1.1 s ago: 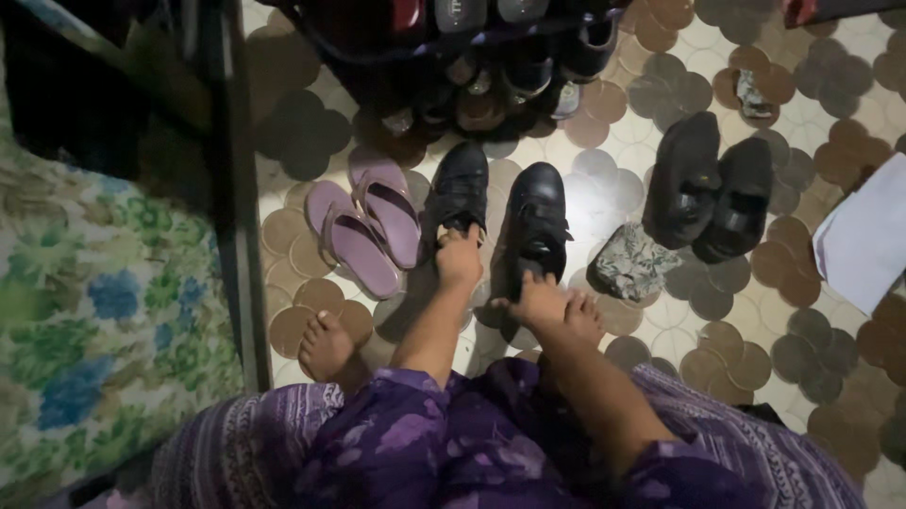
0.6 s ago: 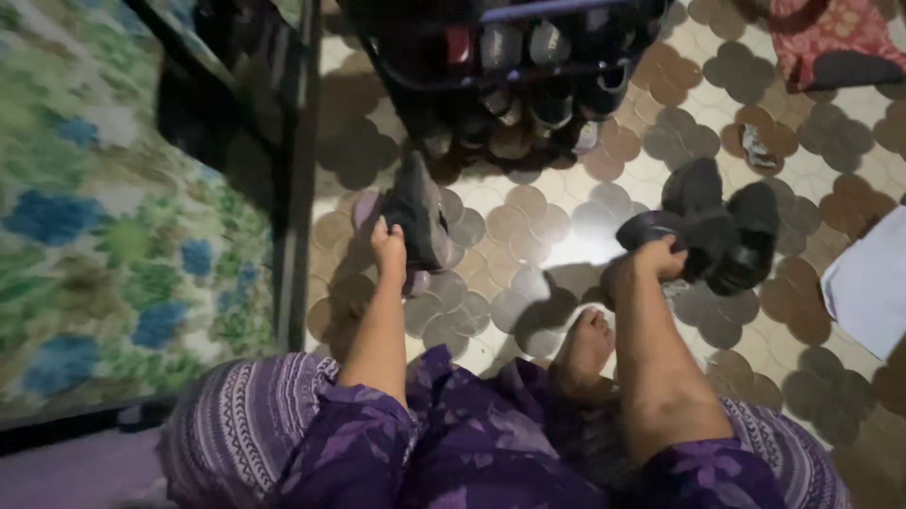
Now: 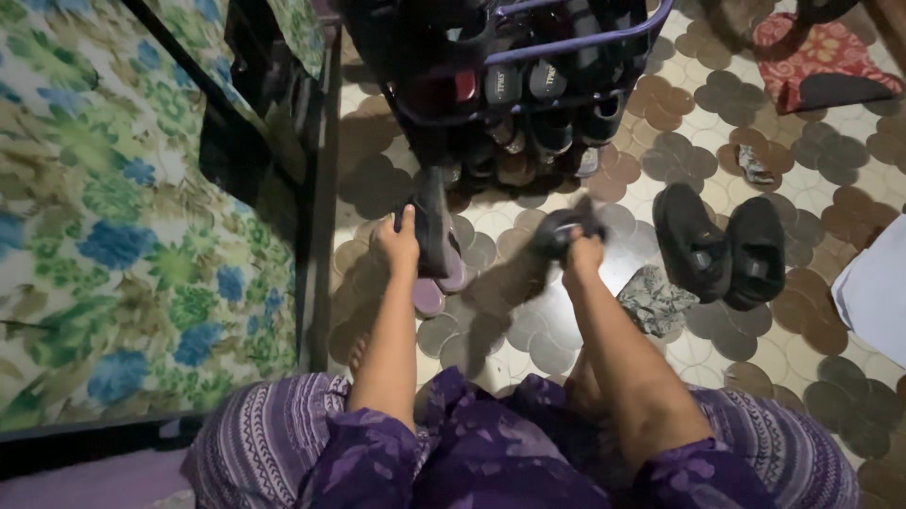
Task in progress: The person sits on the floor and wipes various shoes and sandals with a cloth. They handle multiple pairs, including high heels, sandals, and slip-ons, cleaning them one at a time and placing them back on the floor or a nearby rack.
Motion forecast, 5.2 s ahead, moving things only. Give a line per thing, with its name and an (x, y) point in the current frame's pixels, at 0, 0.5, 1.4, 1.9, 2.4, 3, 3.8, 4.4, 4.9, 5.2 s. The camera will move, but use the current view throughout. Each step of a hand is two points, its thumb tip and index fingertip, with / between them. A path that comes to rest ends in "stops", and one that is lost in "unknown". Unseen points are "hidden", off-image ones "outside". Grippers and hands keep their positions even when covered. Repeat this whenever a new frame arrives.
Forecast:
black shoe with beige stuffing: (430, 226) (452, 248) (494, 239) stops
black strap shoe: (569, 232) (505, 257) (543, 237) (544, 246) stops
purple flip-flop: (419, 287) (419, 287) (398, 223) (392, 219) (381, 231) (383, 232) (409, 193) (407, 194) (428, 187) (430, 200)
purple flip-flop: (453, 271) (453, 271) (453, 271) (433, 227) (441, 247) (449, 247) (548, 184) (527, 196) (539, 136) (463, 172)
left hand: (410, 208)/(400, 219) (447, 227)/(433, 232) (435, 276)/(425, 258) (439, 297)/(424, 270) (416, 295)/(383, 288) (392, 245)/(413, 255) (432, 234)/(450, 238) (435, 229)/(448, 229) (451, 254)/(393, 212) (451, 260)/(393, 228)
right hand: (575, 228)/(578, 229) (515, 260)/(512, 263) (523, 290)/(524, 267) (451, 280)/(437, 263) (460, 303)/(452, 284) (460, 251)/(457, 244) (524, 223)/(531, 201) (508, 230)/(519, 204) (502, 232)/(538, 192) (482, 254)/(490, 204)

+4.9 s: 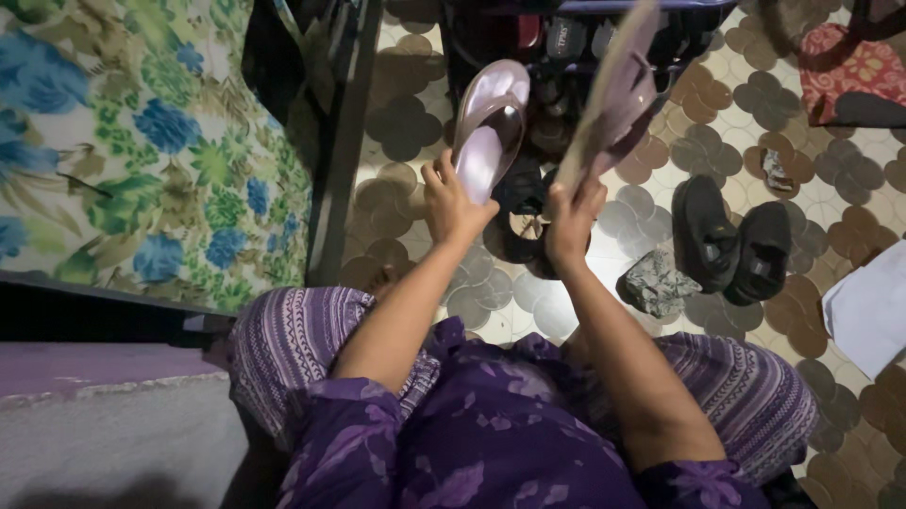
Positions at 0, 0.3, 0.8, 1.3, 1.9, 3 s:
purple flip-flop: (488, 130) (478, 147) (432, 213) (431, 202) stops
purple flip-flop: (613, 99) (525, 123) (487, 227) (488, 212) stops
left hand: (494, 203)/(448, 149) (487, 210)/(437, 167) (457, 233)/(414, 229) (478, 184)/(484, 175) (505, 337)/(526, 325) (534, 296)/(519, 252)
right hand: (551, 189)/(595, 156) (524, 209)/(543, 160) (483, 254)/(499, 237) (502, 249)/(511, 251) (648, 414)/(614, 386) (822, 240)/(817, 221)

